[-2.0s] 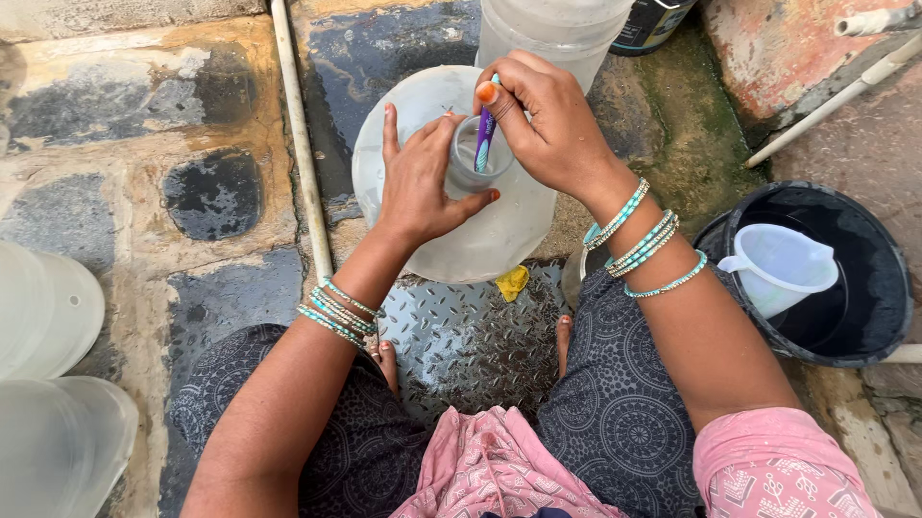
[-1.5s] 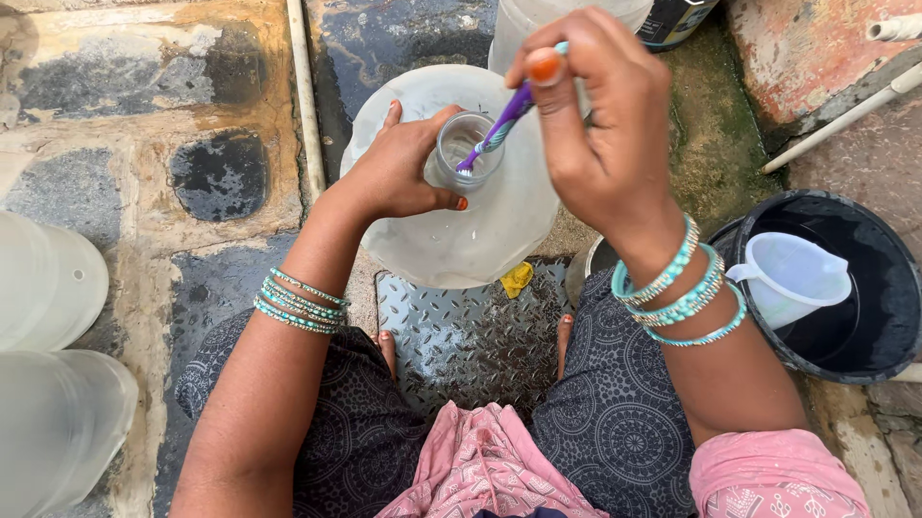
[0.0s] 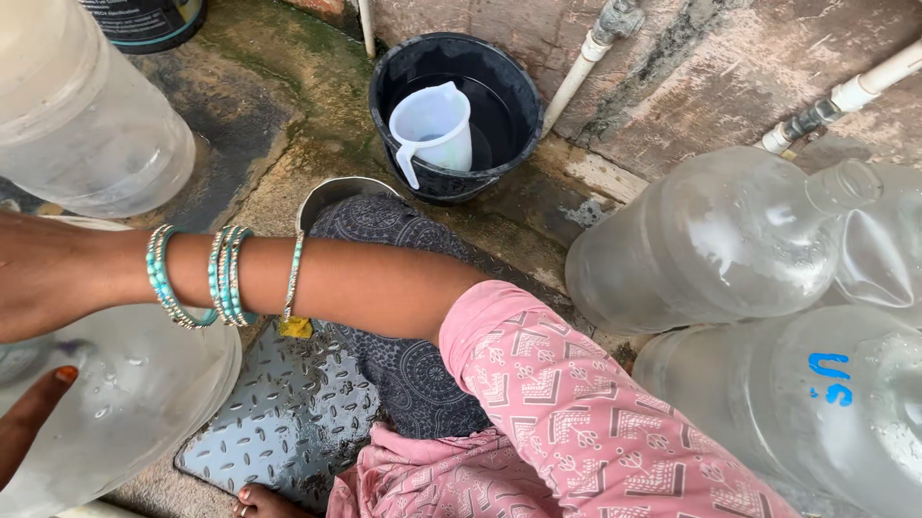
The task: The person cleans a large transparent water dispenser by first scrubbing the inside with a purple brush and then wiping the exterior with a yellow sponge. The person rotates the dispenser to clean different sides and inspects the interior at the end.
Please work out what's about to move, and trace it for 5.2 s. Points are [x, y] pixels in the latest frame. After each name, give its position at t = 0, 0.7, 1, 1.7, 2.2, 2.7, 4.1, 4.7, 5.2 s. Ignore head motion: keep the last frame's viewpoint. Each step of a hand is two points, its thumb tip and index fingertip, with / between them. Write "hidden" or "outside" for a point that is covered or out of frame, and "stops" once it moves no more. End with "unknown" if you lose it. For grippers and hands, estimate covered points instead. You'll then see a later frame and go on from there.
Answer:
large transparent water jug: [94, 367] [153, 337] [144, 338] [144, 336] [140, 332] [145, 331] [74, 384] [121, 340] [84, 368]
purple toothbrush: hidden [56, 294] [11, 300] [15, 315] outside [27, 323] outside outside outside
left hand: [151, 321]/[76, 273] [198, 328]/[104, 261] [186, 327]/[87, 264] [187, 332]/[87, 262] [183, 326]/[79, 257] [191, 325]/[95, 254] [133, 344]/[36, 269] [153, 293]/[36, 219] [122, 342]/[15, 259]
right hand: outside/[1, 280] outside/[37, 262] outside/[17, 270] outside/[2, 268] outside outside outside outside outside

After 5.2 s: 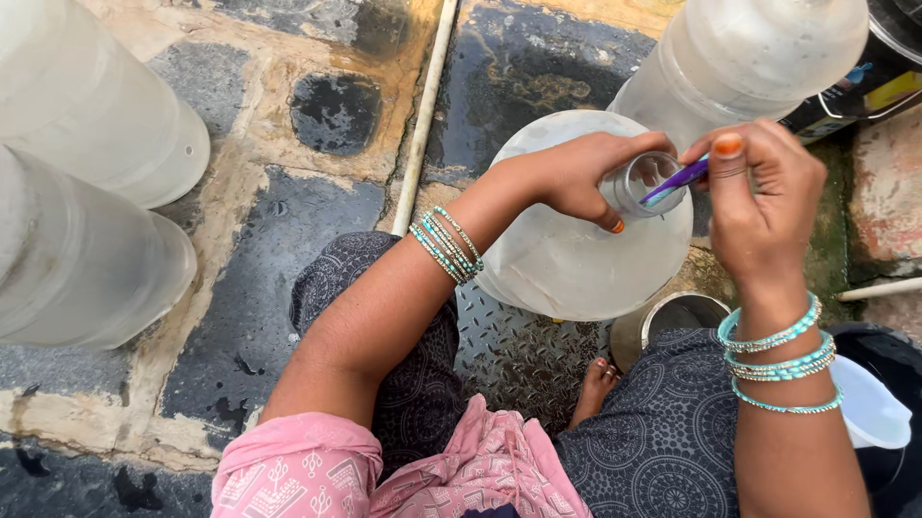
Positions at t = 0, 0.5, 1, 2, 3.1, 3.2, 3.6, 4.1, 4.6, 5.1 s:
large transparent water jug: [585, 216] [594, 212] [591, 217] [595, 215] [596, 218] [595, 218] [598, 220] [600, 224] [603, 229] [593, 219]
purple toothbrush: [680, 178] [704, 161] [686, 145] [687, 159] [717, 148] [776, 154] [722, 160] [718, 166] [709, 180] [680, 154]
left hand: [614, 231]/[674, 155] [609, 225]/[659, 151] [594, 231]/[644, 149] [595, 231]/[646, 154] [595, 231]/[647, 149] [593, 231]/[645, 153] [597, 234]/[649, 157] [595, 236]/[645, 150] [613, 242]/[646, 150] [624, 210]/[641, 127]
right hand: [753, 134]/[715, 167] [772, 106]/[730, 148] [725, 71]/[701, 112] [722, 92]/[701, 139] [787, 81]/[739, 129] [904, 82]/[818, 132] [792, 92]/[749, 138] [755, 105]/[736, 141] [727, 127]/[719, 147] [701, 107]/[686, 131]

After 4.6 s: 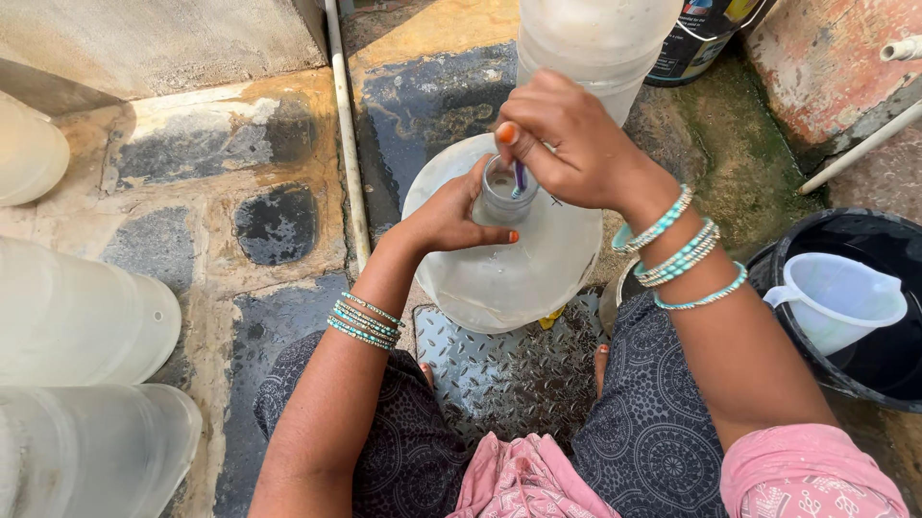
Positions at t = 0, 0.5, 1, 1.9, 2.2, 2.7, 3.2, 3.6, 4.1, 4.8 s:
large transparent water jug: [501, 235] [485, 230] [473, 229] [472, 230] [468, 230] [465, 232] [473, 240] [477, 242] [473, 241] [466, 221]
purple toothbrush: [519, 173] [497, 159] [472, 174] [506, 147] [498, 148] [487, 160] [530, 144] [512, 148] [503, 150] [463, 155]
left hand: [513, 242]/[507, 155] [507, 212]/[488, 140] [467, 225]/[489, 145] [468, 219]/[495, 154] [466, 219]/[494, 157] [503, 210]/[490, 164] [484, 171]/[495, 160] [524, 208]/[499, 154] [515, 231]/[496, 156] [496, 207]/[477, 141]
right hand: [503, 129]/[518, 143] [487, 119]/[497, 137] [452, 120]/[470, 149] [533, 83]/[537, 128] [513, 94]/[516, 127] [491, 115]/[499, 134] [545, 81]/[546, 112] [514, 85]/[527, 120] [507, 92]/[513, 126] [457, 139]/[464, 141]

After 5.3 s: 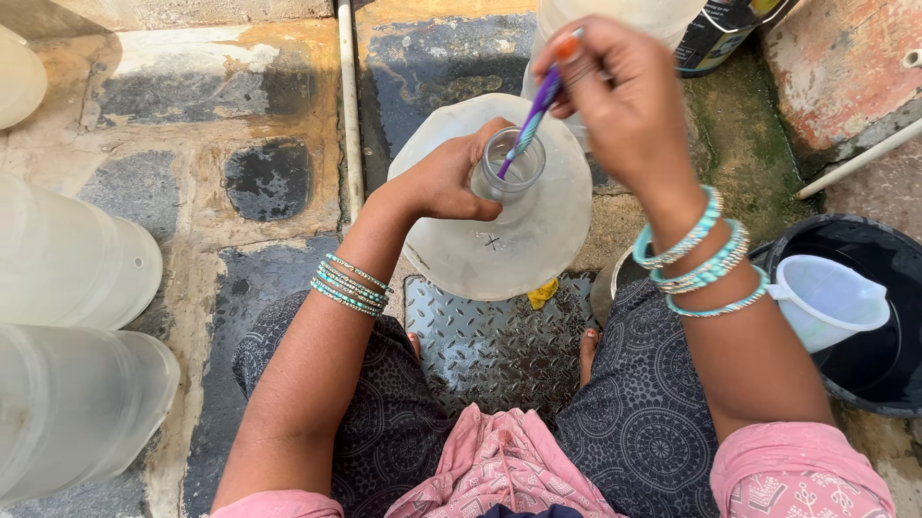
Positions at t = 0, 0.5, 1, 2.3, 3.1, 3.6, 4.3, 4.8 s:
large transparent water jug: [490, 197] [489, 189] [488, 192] [484, 192] [480, 196] [483, 189] [471, 184] [479, 192]
purple toothbrush: [533, 115] [535, 115] [530, 127] [564, 114] [519, 143] [534, 132] [534, 130] [542, 128]
left hand: [494, 210]/[515, 150] [517, 213]/[501, 106] [530, 191]/[515, 123] [528, 196]/[519, 132] [529, 224]/[525, 140] [530, 209]/[522, 123] [501, 208]/[526, 123] [506, 220]/[545, 142]
right hand: [565, 47]/[546, 78] [548, 55]/[546, 82] [548, 69]/[546, 97] [602, 46]/[579, 87] [517, 91]/[538, 124] [538, 71]/[537, 108] [545, 77]/[545, 110] [561, 71]/[550, 96]

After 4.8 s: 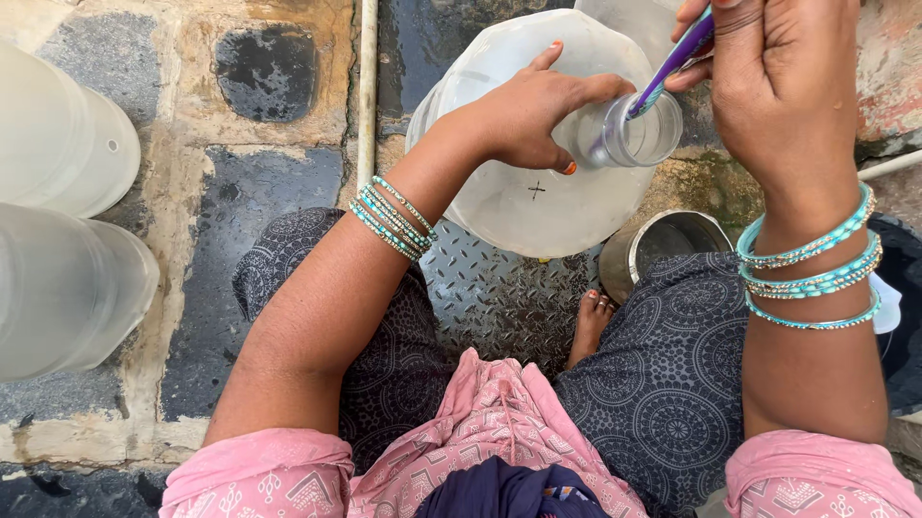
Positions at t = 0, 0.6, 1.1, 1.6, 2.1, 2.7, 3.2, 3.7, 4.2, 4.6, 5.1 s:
large transparent water jug: [536, 135] [536, 121] [537, 123] [544, 124] [528, 98] [522, 132] [537, 120] [555, 126] [561, 123] stops
purple toothbrush: [667, 68] [666, 56] [670, 67] [651, 72] [669, 40] [599, 119] [598, 90] [636, 92] [649, 81] [773, 71] [751, 79]
left hand: [561, 173]/[629, 85] [576, 152]/[622, 49] [565, 166]/[631, 54] [561, 163]/[620, 57] [615, 118]/outside [535, 185]/[600, 93] [559, 170]/[603, 51] [583, 193]/[629, 56] [588, 189]/[626, 69] [583, 166]/[611, 60] [587, 157]/[604, 48]
right hand: outside/[685, 25] outside/[696, 22] outside/[682, 38] outside/[672, 38] outside/[714, 6] [623, 65]/[608, 96] [634, 20]/[611, 58] [691, 20]/[662, 60] [687, 26]/[656, 63] [814, 20]/[743, 57] [809, 46]/[756, 61]

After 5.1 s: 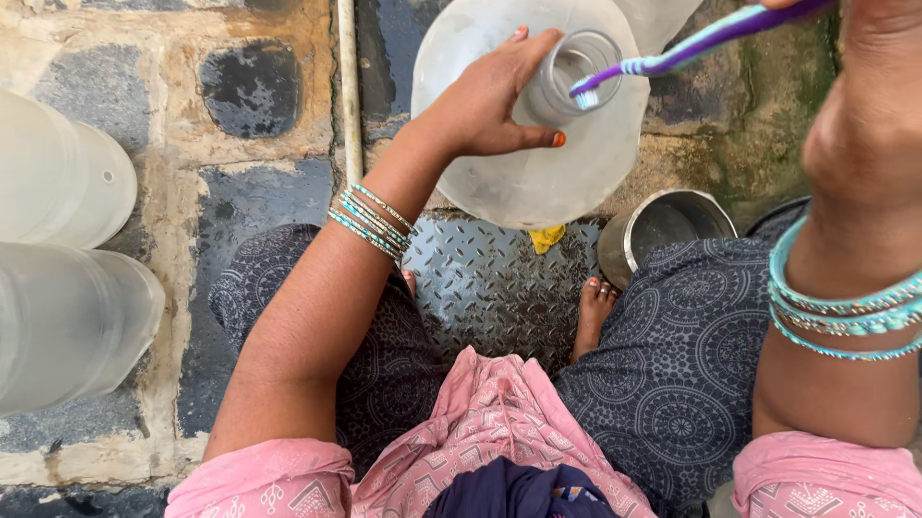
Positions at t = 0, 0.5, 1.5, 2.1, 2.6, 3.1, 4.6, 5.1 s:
large transparent water jug: [527, 109] [536, 120] [535, 123] [516, 126] [520, 113] [518, 124] hidden hidden
purple toothbrush: [691, 48] [672, 72] [686, 78] [577, 107] [591, 69] [621, 89] [646, 227] [646, 227]
yellow sponge: [546, 237] [546, 237] [546, 237] [546, 237] [546, 237] [546, 237] [545, 229] [544, 219]
left hand: [554, 142]/[559, 27] [554, 144]/[579, 37] [557, 147]/[584, 35] [539, 166]/[582, 70] [543, 146]/[572, 44] [548, 166]/[594, 74] unknown
right hand: [743, 8]/[695, 28] [734, 52]/[724, 87] [699, 51]/[677, 80] [622, 71]/[609, 94] [642, 6]/[609, 38] [649, 27]/[637, 63] [546, 245]/[546, 234] [549, 203]/[550, 203]

